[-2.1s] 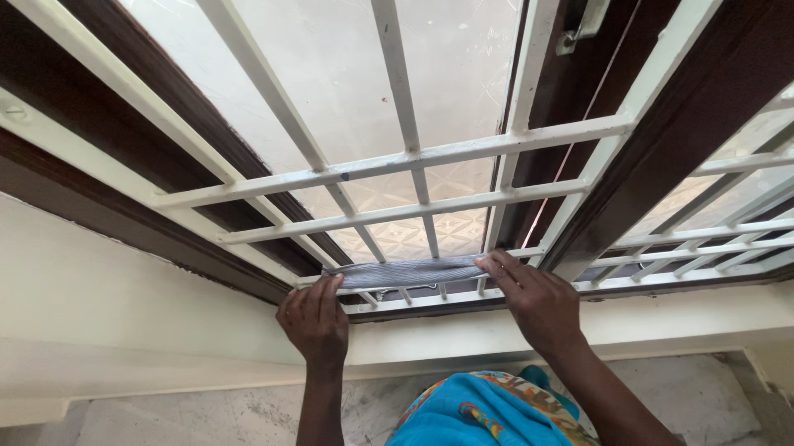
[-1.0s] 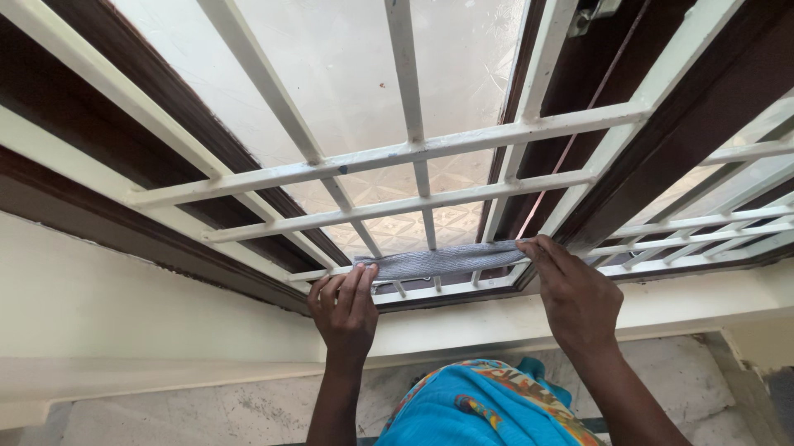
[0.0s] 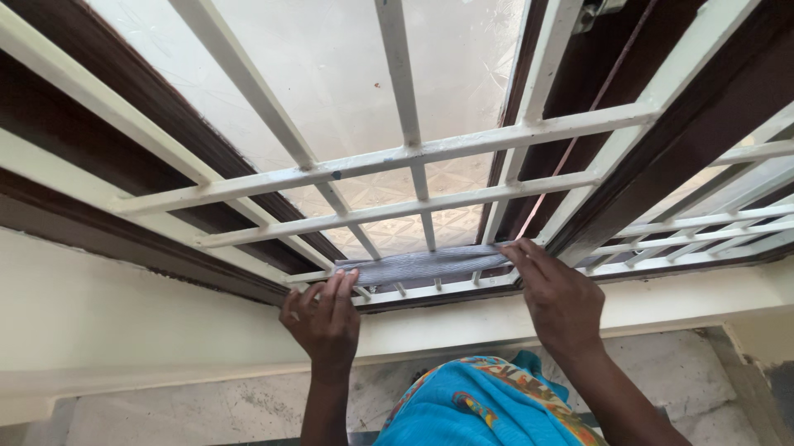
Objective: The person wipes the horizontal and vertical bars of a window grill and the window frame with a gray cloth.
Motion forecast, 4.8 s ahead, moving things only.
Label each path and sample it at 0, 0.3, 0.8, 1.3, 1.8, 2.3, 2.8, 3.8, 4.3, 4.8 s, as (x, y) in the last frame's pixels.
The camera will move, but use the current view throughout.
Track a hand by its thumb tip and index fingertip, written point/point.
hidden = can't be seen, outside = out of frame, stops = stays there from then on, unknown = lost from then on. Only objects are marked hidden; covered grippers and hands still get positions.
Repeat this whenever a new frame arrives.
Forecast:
gray cloth: (426, 265) (361, 279) (427, 279) (401, 284) (444, 279) (374, 293) (429, 282) (383, 290) (443, 279) (401, 287)
left hand: (342, 288)/(350, 273) (286, 291)/(290, 282) (357, 294)/(363, 283) (327, 309)/(335, 288) (376, 297)/(383, 281) (308, 316)/(314, 301) (357, 308)/(365, 287) (315, 313)/(320, 295) (375, 299)/(380, 284) (332, 311)/(337, 293)
right hand: (527, 272)/(508, 245) (456, 280)/(430, 254) (518, 290)/(494, 265) (485, 294)/(465, 270) (529, 285)/(515, 263) (462, 296)/(442, 275) (513, 282)/(494, 263) (470, 295)/(449, 273) (528, 282)/(514, 264) (488, 289)/(468, 268)

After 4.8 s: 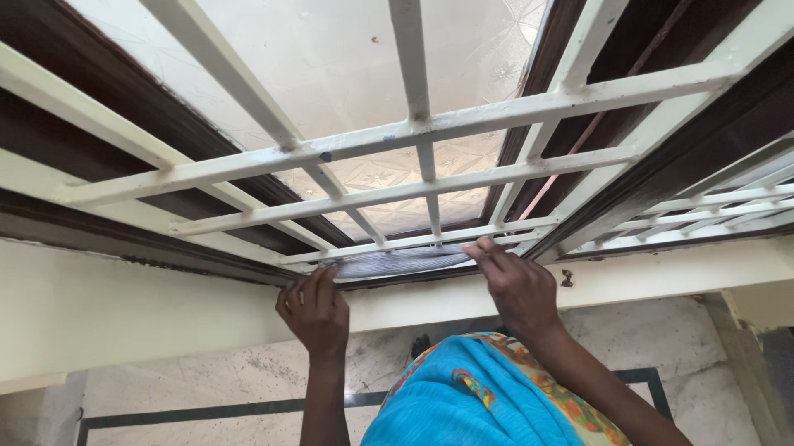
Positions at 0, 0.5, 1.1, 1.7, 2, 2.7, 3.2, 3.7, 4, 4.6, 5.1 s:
gray cloth: (399, 261) (415, 257) (449, 253) (397, 247) (431, 237) (397, 235) (362, 241) (416, 242) (346, 259) (416, 232) (347, 243)
left hand: (326, 285)/(331, 267) (338, 279)/(345, 262) (376, 270)/(379, 256) (327, 267)/(324, 246) (353, 257)/(359, 236) (329, 262)/(329, 233) (298, 267)/(292, 242) (345, 268)/(347, 245) (284, 278)/(280, 261) (338, 258)/(336, 234) (283, 276)/(270, 250)
right hand: (492, 266)/(472, 243) (505, 261)/(485, 239) (538, 255)/(524, 235) (493, 254)/(468, 232) (526, 242)/(509, 219) (500, 244)/(474, 219) (459, 244)/(435, 225) (508, 251)/(490, 222) (443, 263)/(419, 245) (511, 230)/(499, 212) (449, 243)/(425, 227)

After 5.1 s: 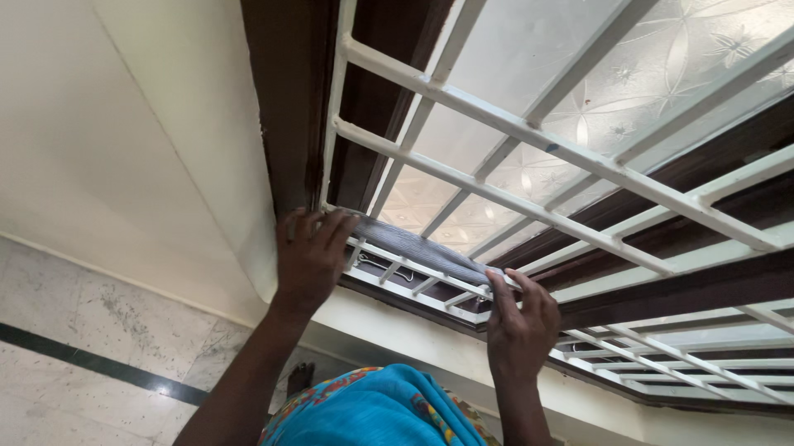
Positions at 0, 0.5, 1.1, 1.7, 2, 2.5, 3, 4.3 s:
gray cloth: (419, 250) (413, 253) (461, 270) (455, 269) (454, 268) (438, 260) (479, 253) (485, 192)
left hand: (339, 247)/(350, 218) (337, 243)/(348, 218) (382, 255)/(395, 236) (374, 256)/(391, 236) (371, 251)/(390, 234) (351, 246)/(370, 224) (390, 235)/(404, 218) (375, 166)/(385, 146)
right hand: (497, 294)/(492, 272) (493, 291)/(491, 273) (531, 308)/(534, 293) (530, 312)/(530, 292) (528, 308)/(530, 289) (512, 305)/(509, 282) (564, 293)/(567, 281) (601, 253)/(599, 236)

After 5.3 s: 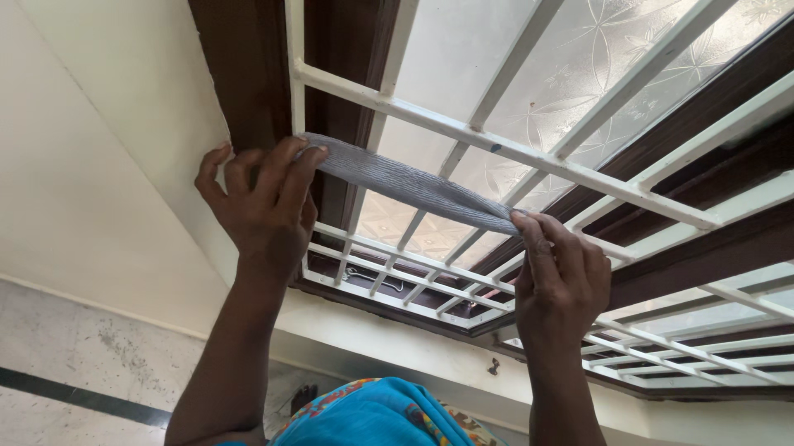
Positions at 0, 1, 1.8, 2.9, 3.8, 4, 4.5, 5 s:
gray cloth: (411, 185) (525, 145) (568, 168) (502, 141) (535, 152) (467, 130) (454, 150) (458, 155)
left hand: (299, 166)/(315, 149) (393, 121)/(406, 106) (447, 150)/(462, 128) (370, 116)/(388, 101) (403, 127)/(419, 105) (333, 97)/(350, 88) (334, 108)/(341, 96) (326, 107)/(322, 98)
right hand: (528, 235)/(520, 221) (662, 209)/(662, 185) (700, 228)/(700, 214) (643, 212)/(642, 189) (667, 220)/(662, 202) (609, 192)/(601, 182) (563, 195)/(591, 174) (578, 213)/(612, 182)

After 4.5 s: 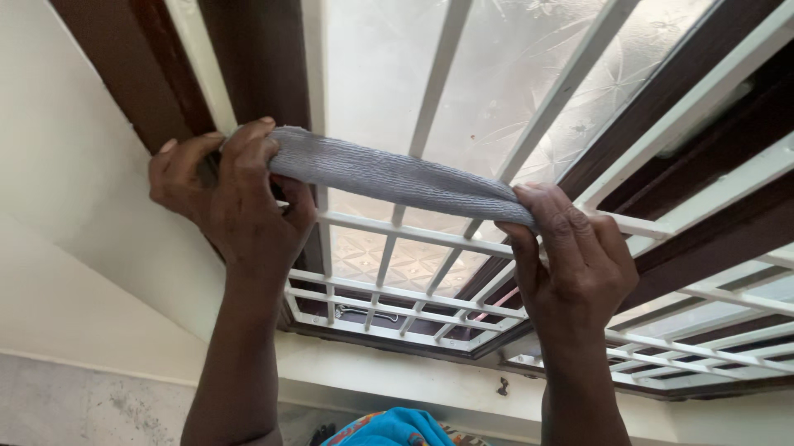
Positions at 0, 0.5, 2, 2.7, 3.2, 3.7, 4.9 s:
gray cloth: (391, 177) (395, 181) (483, 188) (523, 183) (425, 158) (428, 165) (459, 179)
left hand: (276, 153)/(275, 143) (266, 154)/(261, 147) (333, 174)/(339, 156) (359, 160)/(377, 146) (262, 130)/(271, 118) (269, 141)/(275, 128) (296, 155)/(296, 137)
right hand: (503, 204)/(524, 180) (523, 219)/(544, 186) (622, 223)/(632, 205) (655, 219)/(664, 207) (560, 210)/(563, 183) (572, 215)/(574, 188) (600, 214)/(602, 193)

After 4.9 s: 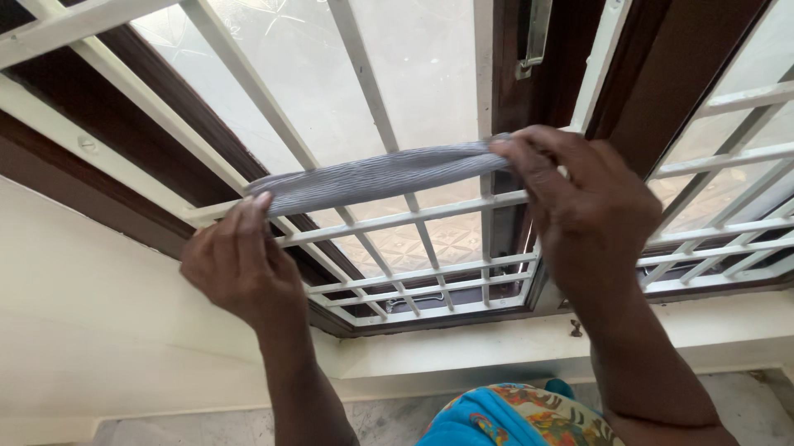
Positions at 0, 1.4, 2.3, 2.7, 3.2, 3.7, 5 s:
gray cloth: (378, 176) (331, 180) (330, 182) (434, 163) (336, 179) (384, 173) (359, 229)
left hand: (260, 208)/(256, 196) (214, 220)/(221, 206) (215, 224)/(225, 208) (311, 198)/(320, 190) (221, 215)/(227, 204) (266, 204)/(264, 199) (264, 249)/(266, 240)
right hand: (509, 154)/(499, 136) (458, 166)/(447, 146) (466, 171)/(450, 151) (580, 128)/(573, 121) (485, 162)/(462, 145) (518, 146)/(509, 134) (484, 227)/(457, 203)

